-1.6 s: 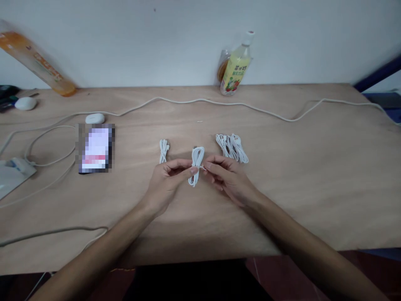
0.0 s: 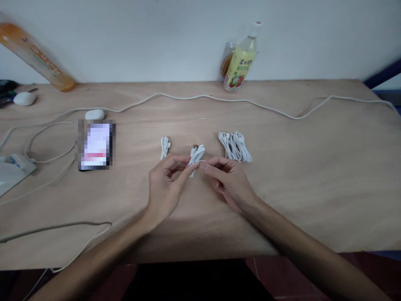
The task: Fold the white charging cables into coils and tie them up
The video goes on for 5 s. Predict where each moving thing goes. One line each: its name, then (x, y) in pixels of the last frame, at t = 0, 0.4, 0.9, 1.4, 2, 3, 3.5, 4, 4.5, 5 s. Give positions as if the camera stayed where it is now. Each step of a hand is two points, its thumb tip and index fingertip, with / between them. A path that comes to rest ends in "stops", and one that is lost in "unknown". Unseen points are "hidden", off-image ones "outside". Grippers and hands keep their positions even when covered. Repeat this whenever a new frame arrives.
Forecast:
coiled white charging cable: (195, 160) (197, 162) (197, 163) (200, 166) (199, 165) (198, 166) (209, 186) (183, 156) (186, 152) (186, 152)
white twist tie: (200, 162) (201, 165) (200, 165) (205, 168) (204, 165) (205, 167) (211, 150) (211, 150) (200, 164) (197, 164)
left hand: (198, 164)/(194, 164) (202, 165)/(197, 165) (202, 167)/(198, 165) (206, 167)/(204, 165) (207, 167)/(204, 167) (203, 168)/(203, 155) (213, 189)/(210, 156) (190, 159)/(181, 144) (200, 166)/(199, 171) (203, 167)/(196, 177)
right hand: (198, 164)/(200, 169) (204, 167)/(201, 174) (203, 166)/(200, 172) (204, 168)/(206, 172) (208, 164)/(204, 169) (206, 165)/(205, 170) (211, 154)/(213, 158) (211, 154)/(214, 160) (203, 166)/(203, 169) (205, 169)/(198, 171)

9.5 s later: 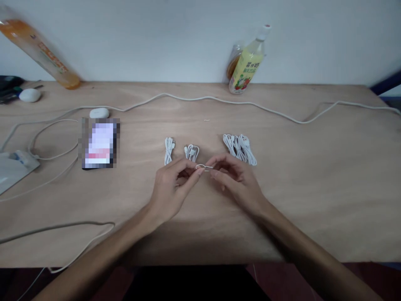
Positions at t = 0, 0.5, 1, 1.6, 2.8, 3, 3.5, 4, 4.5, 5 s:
white twist tie: (205, 167) (203, 175) stops
right hand: (207, 171)/(207, 170) (206, 172)/(206, 177) (205, 172)/(206, 177) (205, 175)/(204, 178) (203, 175)/(205, 179) (202, 175)/(204, 180) (207, 174)/(204, 176) (207, 174)/(205, 178) (206, 172)/(204, 177) (207, 171)/(206, 173)

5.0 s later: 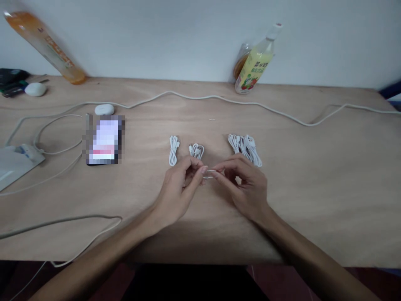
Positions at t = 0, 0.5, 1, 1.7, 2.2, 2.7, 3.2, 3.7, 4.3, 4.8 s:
coiled white charging cable: (196, 152) (196, 152) (196, 152) (196, 152) (196, 152) (196, 152) (195, 158) (197, 158) (198, 160) (197, 164)
white twist tie: (209, 174) (210, 172) (209, 162) (208, 164) (213, 151) (212, 148) (212, 149) (212, 149) (209, 147) (209, 147)
left hand: (206, 168)/(205, 175) (206, 166)/(206, 173) (203, 162)/(201, 169) (204, 165)/(201, 169) (197, 158)/(196, 160) (194, 161)/(196, 160) (195, 165)/(198, 160) (193, 174)/(199, 174) (193, 170)/(202, 167) (195, 171)/(201, 164)
right hand: (213, 170)/(212, 172) (216, 168)/(213, 171) (219, 163)/(215, 165) (218, 164)/(215, 169) (219, 148)/(219, 156) (221, 146)/(217, 150) (226, 149)/(217, 147) (226, 151)/(218, 147) (215, 155)/(210, 154) (201, 161)/(206, 152)

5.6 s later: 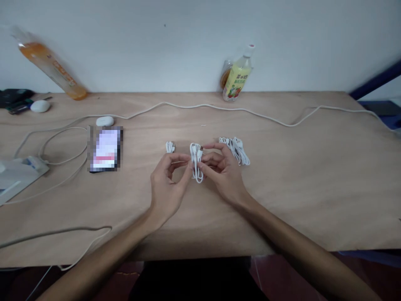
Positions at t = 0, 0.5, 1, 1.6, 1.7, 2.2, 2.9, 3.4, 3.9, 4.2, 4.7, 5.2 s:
coiled white charging cable: (197, 162) (196, 164) (193, 163) (194, 167) (194, 167) (193, 167) (195, 172) (196, 171) (201, 170) (202, 170) (199, 172) (199, 172)
left hand: (193, 164)/(190, 161) (196, 164)/(194, 164) (200, 168)/(197, 167) (201, 168)/(197, 170) (199, 167)/(194, 163) (194, 161)/(193, 162) (194, 162)/(199, 164) (195, 159)/(196, 158) (197, 163)/(196, 162) (197, 163)/(196, 162) (201, 166)/(195, 168) (204, 166)/(200, 170)
right hand: (194, 164)/(202, 149) (196, 162)/(199, 151) (198, 160)/(201, 154) (199, 156)/(196, 163) (199, 156)/(195, 163) (201, 155)/(190, 154) (204, 153)/(200, 169) (200, 157)/(193, 171) (200, 159)/(196, 176) (200, 159)/(198, 178) (198, 164)/(196, 182) (198, 164)/(196, 182)

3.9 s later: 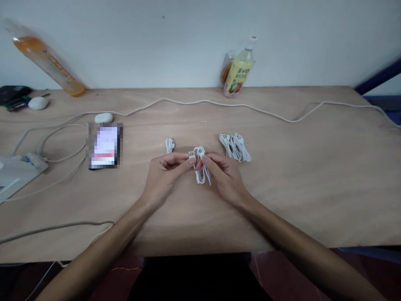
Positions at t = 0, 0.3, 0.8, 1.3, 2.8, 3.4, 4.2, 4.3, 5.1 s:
left hand: (197, 159)/(196, 159) (197, 160)/(196, 159) (201, 163)/(195, 164) (204, 163)/(200, 167) (200, 162)/(199, 162) (200, 162)/(198, 162) (201, 161)/(198, 164) (201, 161)/(198, 164) (202, 166)/(196, 167)
right hand: (200, 155)/(196, 172) (200, 155)/(198, 175) (198, 160)/(196, 178) (198, 160)/(196, 179) (197, 163)/(196, 178) stops

